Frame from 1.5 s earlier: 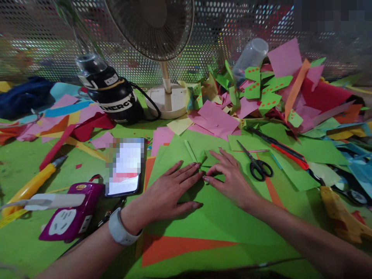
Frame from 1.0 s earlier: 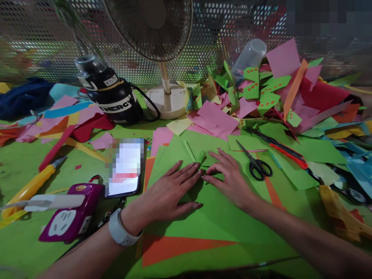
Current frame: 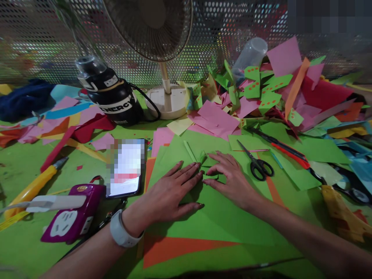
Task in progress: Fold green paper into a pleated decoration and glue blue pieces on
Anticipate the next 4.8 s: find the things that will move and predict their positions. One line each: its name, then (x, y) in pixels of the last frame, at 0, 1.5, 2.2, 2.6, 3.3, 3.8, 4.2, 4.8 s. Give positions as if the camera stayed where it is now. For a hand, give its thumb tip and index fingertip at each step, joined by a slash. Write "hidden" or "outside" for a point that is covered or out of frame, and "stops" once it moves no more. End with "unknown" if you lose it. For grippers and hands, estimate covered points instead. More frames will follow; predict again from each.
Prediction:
left hand: (202, 209)/(205, 174) (207, 224)/(209, 178) (206, 226)/(211, 178) (206, 232)/(210, 179) (206, 236)/(214, 181) (205, 236)/(212, 181) (204, 237)/(211, 181) (206, 235)/(209, 178)
right hand: (204, 179)/(207, 177) (211, 177)/(210, 178) (215, 178)/(211, 178) (214, 178)/(210, 177) stops

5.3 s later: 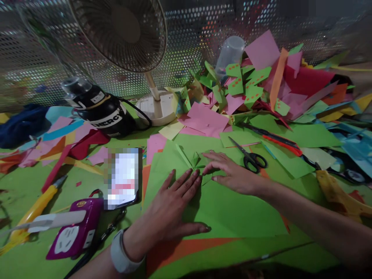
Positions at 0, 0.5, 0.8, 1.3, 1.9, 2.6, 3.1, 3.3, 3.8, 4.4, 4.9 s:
pleated green paper: (195, 163) (197, 166) (195, 166) (190, 171) (189, 159) (189, 177) (189, 163) stops
left hand: (208, 234)/(205, 176) (207, 232)/(207, 184) (200, 204)/(201, 182) (188, 194)/(194, 193) (181, 182)/(186, 180) (182, 182)/(193, 179) (200, 204)/(196, 171) (204, 214)/(199, 174) (206, 218)/(197, 172) (211, 217)/(200, 175) (209, 216)/(198, 171)
right hand: (216, 179)/(204, 177) (236, 146)/(228, 141) (250, 123)/(243, 121) (179, 156)/(180, 159) (210, 152)/(207, 153) (201, 192)/(192, 190) (204, 186)/(197, 187) (208, 186)/(199, 189) (200, 182)/(201, 182) (199, 174)/(203, 176) (201, 171)/(204, 174)

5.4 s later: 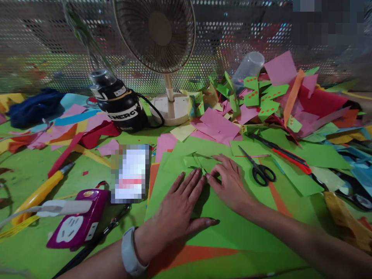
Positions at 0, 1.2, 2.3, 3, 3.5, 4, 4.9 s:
left hand: (215, 226)/(207, 177) (217, 224)/(206, 181) (213, 224)/(205, 180) (208, 191)/(198, 182) (214, 188)/(201, 200) (205, 193)/(197, 208) (195, 156)/(181, 134)
right hand: (210, 175)/(212, 179) (209, 173)/(210, 176) (209, 178)/(207, 167) (209, 179)/(206, 169) (209, 179)/(205, 168) (209, 180)/(206, 169) (221, 181)/(217, 191)

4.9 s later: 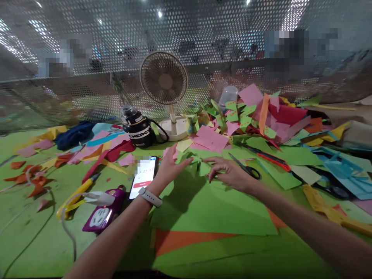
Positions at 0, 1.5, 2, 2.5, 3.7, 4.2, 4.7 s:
pleated green paper: (196, 164) (205, 168) (208, 172) (210, 175) (200, 164) stops
left hand: (192, 159)/(181, 145) (199, 175)/(198, 162) (188, 184)/(195, 176) (190, 162)/(190, 146) (184, 163)/(186, 157) (167, 149)/(170, 159) (189, 169)/(188, 154)
right hand: (212, 177)/(209, 183) (225, 167)/(214, 166) (221, 174)/(216, 177) (211, 166)/(219, 170) (207, 165)/(210, 168) (231, 149)/(230, 150) (240, 179)/(239, 178)

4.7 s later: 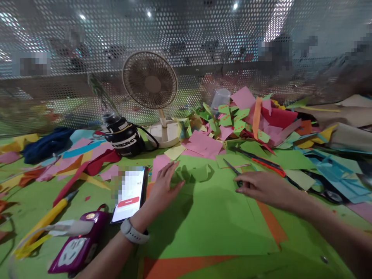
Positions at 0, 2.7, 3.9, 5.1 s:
right hand: (236, 189)/(236, 188) (181, 188)/(179, 187) (207, 142)/(205, 134) (182, 157)/(183, 155)

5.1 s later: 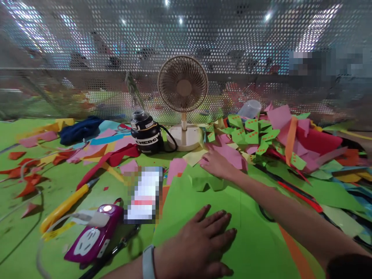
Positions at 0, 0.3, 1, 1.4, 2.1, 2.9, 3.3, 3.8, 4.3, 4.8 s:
pleated green paper: (205, 180) (204, 180) (201, 218) (218, 210) (211, 209) (212, 207) stops
large green paper sheet: (224, 217) (224, 217) (234, 235) (236, 239) (233, 225) stops
pile of colored paper scraps: (267, 138) (267, 138) (267, 138) (267, 138) (267, 138) (271, 137) (273, 136) (272, 141) (281, 134) (275, 141)
pink paper sheet: (230, 157) (226, 159) (226, 159) (226, 159) (217, 159) (216, 163) (216, 163) (211, 166) (219, 162) (215, 164)
left hand: outside/(240, 232) outside/(241, 233) outside/(242, 239) outside/(240, 240) (229, 272)/(232, 223) (232, 271)/(233, 224) (233, 271)/(233, 224) (235, 271)/(234, 224) (234, 272)/(233, 224) (231, 271)/(231, 223)
right hand: (200, 165)/(200, 163) (199, 174)/(196, 171) (205, 200)/(200, 205) (212, 184)/(214, 179) (216, 168)/(215, 169) (223, 144)/(223, 139) (233, 134)/(235, 130) (208, 156)/(208, 142) (235, 140)/(236, 134) (210, 171)/(207, 158)

